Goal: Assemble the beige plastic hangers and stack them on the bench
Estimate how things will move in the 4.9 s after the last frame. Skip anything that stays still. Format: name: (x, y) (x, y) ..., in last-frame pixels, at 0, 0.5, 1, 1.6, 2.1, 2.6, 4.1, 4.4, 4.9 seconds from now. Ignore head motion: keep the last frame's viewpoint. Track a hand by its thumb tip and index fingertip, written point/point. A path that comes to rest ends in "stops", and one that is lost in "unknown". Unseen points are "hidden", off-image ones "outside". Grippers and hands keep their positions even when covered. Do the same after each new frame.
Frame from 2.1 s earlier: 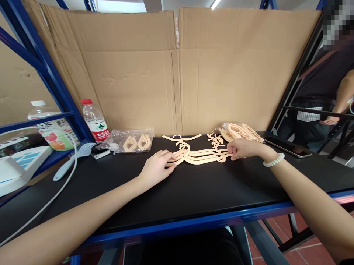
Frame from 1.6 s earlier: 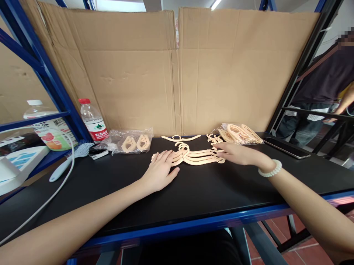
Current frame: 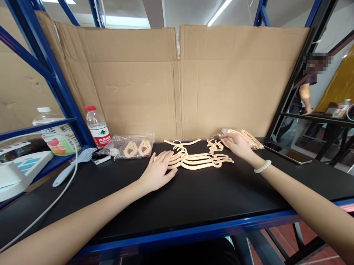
beige plastic hanger: (182, 144) (182, 144) (182, 144) (182, 144) (183, 140) (185, 128) (179, 153) stops
beige hanger extension arm: hidden hidden hidden hidden hidden (224, 138) (229, 137) (224, 144) (220, 148)
left hand: (175, 169)/(176, 154) (174, 170)/(176, 155) (172, 166)/(175, 153) (174, 144)/(178, 144) (175, 139)/(176, 140) (176, 129)/(177, 131) (174, 165)/(175, 162) (171, 164)/(173, 161) (171, 163)/(173, 161)

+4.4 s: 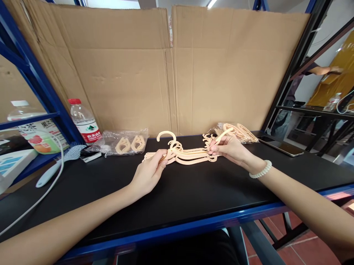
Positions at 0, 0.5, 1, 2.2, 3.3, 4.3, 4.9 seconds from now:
beige plastic hanger: (171, 149) (172, 150) (174, 152) (174, 152) (174, 153) (177, 158) (178, 161)
beige hanger extension arm: (219, 138) (214, 142) (214, 143) (211, 144) (218, 153) (221, 160) (221, 162)
left hand: (165, 160)/(167, 157) (164, 159)/(167, 157) (166, 160)/(168, 159) (165, 162)/(169, 160) (164, 165)/(166, 159) (165, 168)/(169, 167) (160, 172)/(165, 172)
right hand: (210, 148)/(212, 146) (210, 148)/(212, 150) (209, 151)/(210, 152) (206, 158)/(210, 156) (220, 153)/(216, 150) (223, 161)/(224, 158) (223, 163)/(223, 164)

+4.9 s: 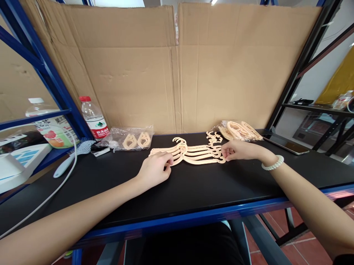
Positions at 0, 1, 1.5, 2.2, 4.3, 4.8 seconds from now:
beige plastic hanger: (183, 157) (184, 153) (185, 146) stops
beige hanger extension arm: (225, 159) (230, 151) (228, 147) stops
left hand: (166, 166)/(170, 166) (181, 159)/(177, 148) unknown
right hand: (226, 160)/(227, 160) (194, 162)/(198, 145) (215, 131)/(214, 133) (208, 134)/(210, 131) (209, 137)/(206, 133) (205, 137)/(202, 134)

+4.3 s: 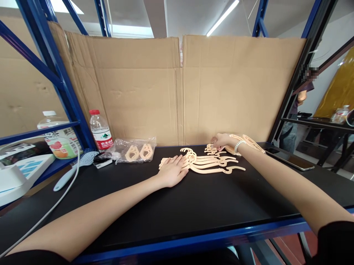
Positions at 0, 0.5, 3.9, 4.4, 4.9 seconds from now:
right hand: (212, 149)/(209, 145) (207, 148)/(204, 146) (211, 144)/(210, 148) (201, 145)/(201, 145) (205, 135)/(204, 135)

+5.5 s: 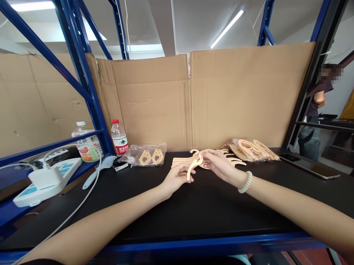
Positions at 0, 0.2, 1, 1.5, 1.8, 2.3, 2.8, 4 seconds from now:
beige plastic hanger: (199, 163) (199, 163) (198, 163) (207, 163) (213, 158) (215, 161) (217, 162) (219, 163)
beige hanger extension arm: (236, 163) (236, 163) (234, 163) (246, 167) (256, 173) (254, 174) (255, 174) (250, 168)
beige hanger extension arm: (192, 166) (188, 158) (175, 161) (173, 166) (173, 165) (171, 159) (171, 163) (174, 166)
left hand: (194, 177)/(194, 167) (195, 167)/(196, 162) (183, 162)/(180, 169) (184, 169)/(181, 173) (185, 171)/(183, 174) (180, 165)/(178, 170) (183, 169)/(180, 169) (186, 175)/(180, 175)
right hand: (201, 154)/(200, 157) (200, 158)/(201, 160) (202, 168)/(206, 169) (211, 169)/(208, 164) (213, 164)/(216, 167) (212, 164)/(214, 164) (214, 166)/(213, 167) (215, 167)/(212, 167)

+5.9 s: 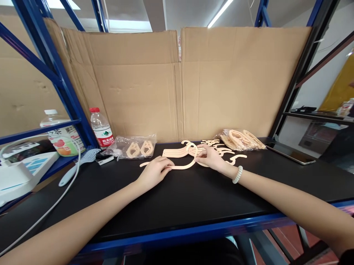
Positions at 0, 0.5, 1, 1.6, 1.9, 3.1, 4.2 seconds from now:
beige hanger extension arm: (150, 164) (143, 169) (144, 166) (144, 166) (146, 166) (151, 166) (151, 166)
left hand: (171, 167)/(174, 169) (165, 166)/(167, 167) (166, 164)/(168, 166) (166, 164)/(168, 167) (168, 168)/(170, 170) (151, 167)/(144, 169) (149, 166)/(145, 168)
right hand: (194, 160)/(195, 150) (204, 160)/(204, 161) (196, 156)/(199, 156) (193, 153)/(194, 151) (203, 147)/(200, 147) (232, 160)/(237, 159) (232, 158)/(238, 158)

